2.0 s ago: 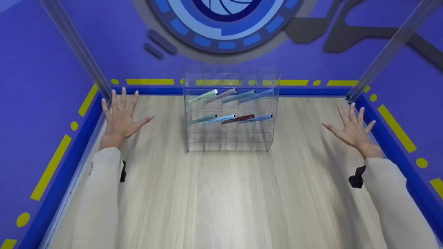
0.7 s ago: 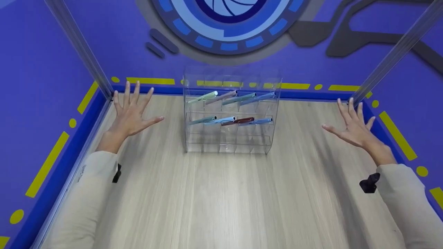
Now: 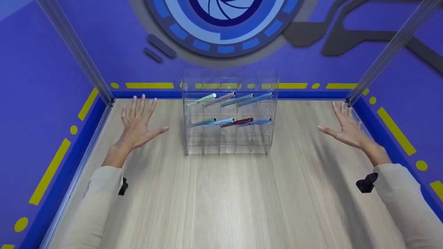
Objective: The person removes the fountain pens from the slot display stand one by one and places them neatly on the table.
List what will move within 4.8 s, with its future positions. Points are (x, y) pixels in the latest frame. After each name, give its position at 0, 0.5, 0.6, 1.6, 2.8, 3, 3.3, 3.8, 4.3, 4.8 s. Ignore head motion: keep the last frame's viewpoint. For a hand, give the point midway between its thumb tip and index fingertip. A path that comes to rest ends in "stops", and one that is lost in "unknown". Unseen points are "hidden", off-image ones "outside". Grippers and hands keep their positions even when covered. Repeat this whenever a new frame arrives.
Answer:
left hand: (165, 117) (164, 118) (165, 119) (183, 131) (189, 128) stops
right hand: (328, 117) (323, 123) (323, 124) (308, 130) (278, 129) (275, 128) (270, 124) (262, 124) (261, 124) (266, 123)

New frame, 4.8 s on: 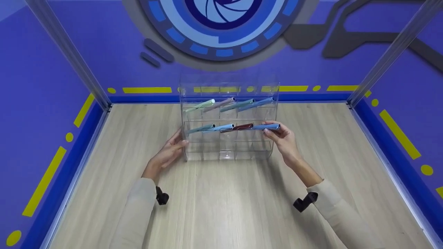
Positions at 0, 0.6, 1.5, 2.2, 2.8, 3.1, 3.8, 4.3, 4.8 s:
blue fountain pen: (264, 127) (273, 125) (288, 135) (291, 147) (294, 152) (292, 155) (286, 162) (282, 168) (281, 173)
right hand: (267, 129) (278, 125) (293, 129) (295, 140) (296, 144) (296, 145) (288, 152) (284, 159) (281, 163)

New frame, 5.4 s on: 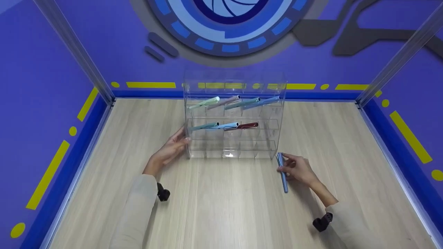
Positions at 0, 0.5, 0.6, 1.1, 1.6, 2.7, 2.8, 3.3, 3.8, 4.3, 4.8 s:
dark red fountain pen: (243, 127) (243, 127) (243, 127) (243, 127) (243, 127) (243, 127) (243, 127) (242, 126) (245, 126) (252, 126) (267, 127)
left hand: (191, 135) (191, 135) (190, 135) (189, 124) stops
right hand: (282, 163) (282, 164) (283, 163) (283, 161) (272, 152) (258, 132) (258, 131) (249, 129) (251, 128) (261, 127) (276, 129)

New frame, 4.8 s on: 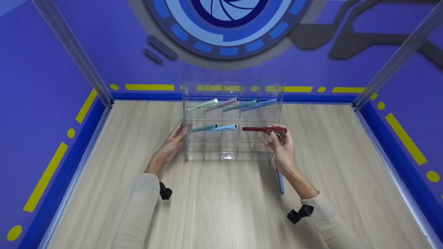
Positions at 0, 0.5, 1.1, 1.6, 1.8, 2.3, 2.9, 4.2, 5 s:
dark red fountain pen: (264, 129) (274, 136) (280, 144) (282, 152) (284, 154) (288, 157) (295, 159) (292, 168) (290, 174)
right hand: (274, 131) (282, 133) (287, 135) (286, 143) (287, 145) (293, 149) (300, 152) (294, 163) (290, 169)

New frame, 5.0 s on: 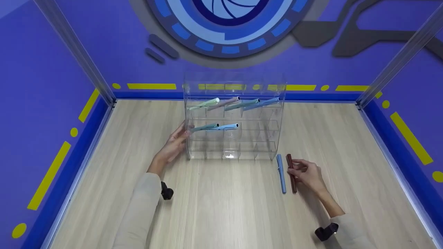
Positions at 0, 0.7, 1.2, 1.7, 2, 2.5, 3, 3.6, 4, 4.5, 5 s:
pale sky-blue fountain pen: (224, 127) (224, 127) (224, 127) (224, 127) (224, 127) (224, 127) (224, 127) (224, 127) (225, 127) (230, 126) (237, 125)
right hand: (292, 168) (295, 166) (292, 154) (275, 144) (266, 141) (254, 133) (239, 129) (230, 129) (231, 129) (237, 126) (248, 123)

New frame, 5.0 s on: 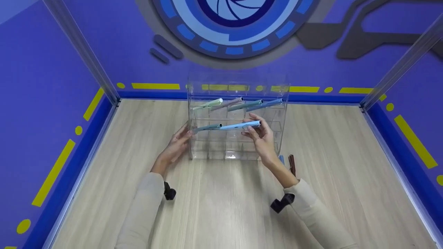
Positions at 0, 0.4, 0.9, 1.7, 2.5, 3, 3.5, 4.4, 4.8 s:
pale sky-blue fountain pen: (240, 125) (247, 128) (260, 135) (278, 141) (291, 153) (294, 160) (300, 162) (309, 168) (309, 173)
right hand: (251, 124) (260, 123) (273, 128) (289, 136) (301, 140) (303, 147) (306, 150) (311, 158) (311, 161)

